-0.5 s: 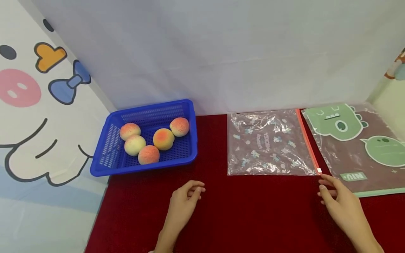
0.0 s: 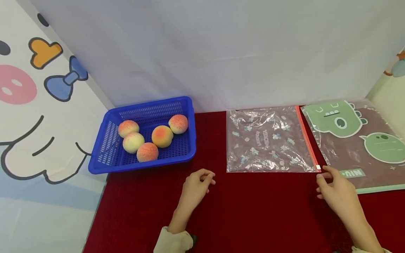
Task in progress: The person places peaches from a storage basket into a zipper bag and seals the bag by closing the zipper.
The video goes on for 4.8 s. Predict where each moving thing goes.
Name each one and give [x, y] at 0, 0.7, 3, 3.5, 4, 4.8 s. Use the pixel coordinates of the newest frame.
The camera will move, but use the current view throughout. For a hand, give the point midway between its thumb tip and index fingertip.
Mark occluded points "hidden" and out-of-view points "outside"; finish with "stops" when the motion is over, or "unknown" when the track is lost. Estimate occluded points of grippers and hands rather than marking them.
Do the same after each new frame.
clear cartoon-print bag with red zipper: [270, 139] [269, 139] hidden hidden [280, 158] [281, 154]
left hand: [211, 172] [221, 167] [266, 156] [265, 166] [273, 186] [276, 195]

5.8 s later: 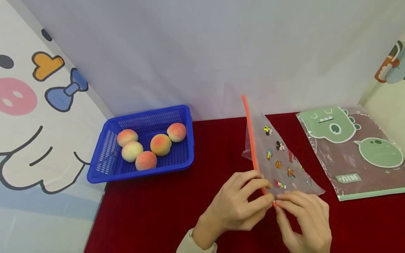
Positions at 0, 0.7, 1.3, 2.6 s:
left hand: [263, 195] [260, 196] [259, 193] [262, 184]

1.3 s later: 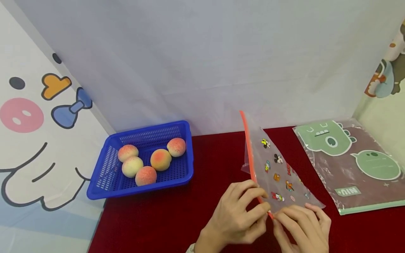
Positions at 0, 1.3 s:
left hand: [258, 205] [261, 195]

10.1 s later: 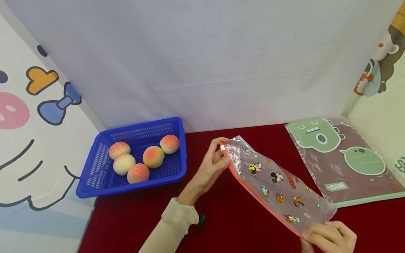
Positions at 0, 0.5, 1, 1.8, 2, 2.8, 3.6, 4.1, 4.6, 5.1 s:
clear cartoon-print bag with red zipper: [277, 186] [275, 180] [278, 181] [272, 176] [272, 175] [273, 176] [268, 175] [269, 179] stops
left hand: [227, 147] [236, 134] [238, 134] [250, 174] [251, 173] [257, 179] [257, 188] [242, 197] [232, 199] [240, 192]

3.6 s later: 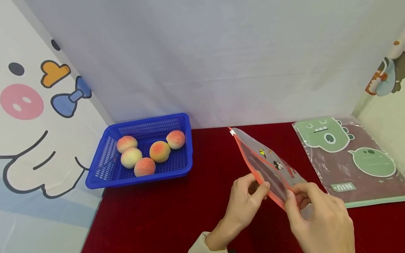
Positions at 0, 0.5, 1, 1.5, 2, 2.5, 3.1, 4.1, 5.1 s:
clear cartoon-print bag with red zipper: [273, 172] [275, 177] [274, 178] [272, 178] [273, 173] [270, 171] [267, 167] stops
left hand: [262, 185] [246, 194] [236, 195] [245, 189] [247, 181] [250, 183] [245, 179] [204, 165] [160, 157]
right hand: [285, 191] [302, 182] [310, 184] [286, 187] [282, 196] [292, 200] [290, 203] [290, 205] [295, 204]

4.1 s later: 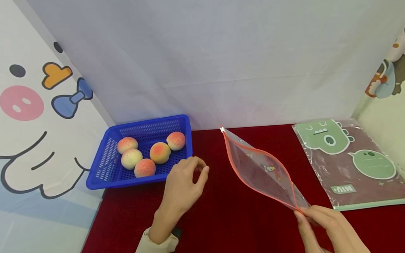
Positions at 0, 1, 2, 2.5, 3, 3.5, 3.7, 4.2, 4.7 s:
pink-red peach: [145, 169] hidden [147, 165] [148, 165] [146, 164] [143, 158] [146, 157] [157, 154] [183, 155]
left hand: [204, 166] [160, 158] [155, 163] [155, 163] [153, 163] [152, 155] [154, 153] [166, 150] [193, 151]
right hand: [289, 207] [293, 205] [295, 202] stops

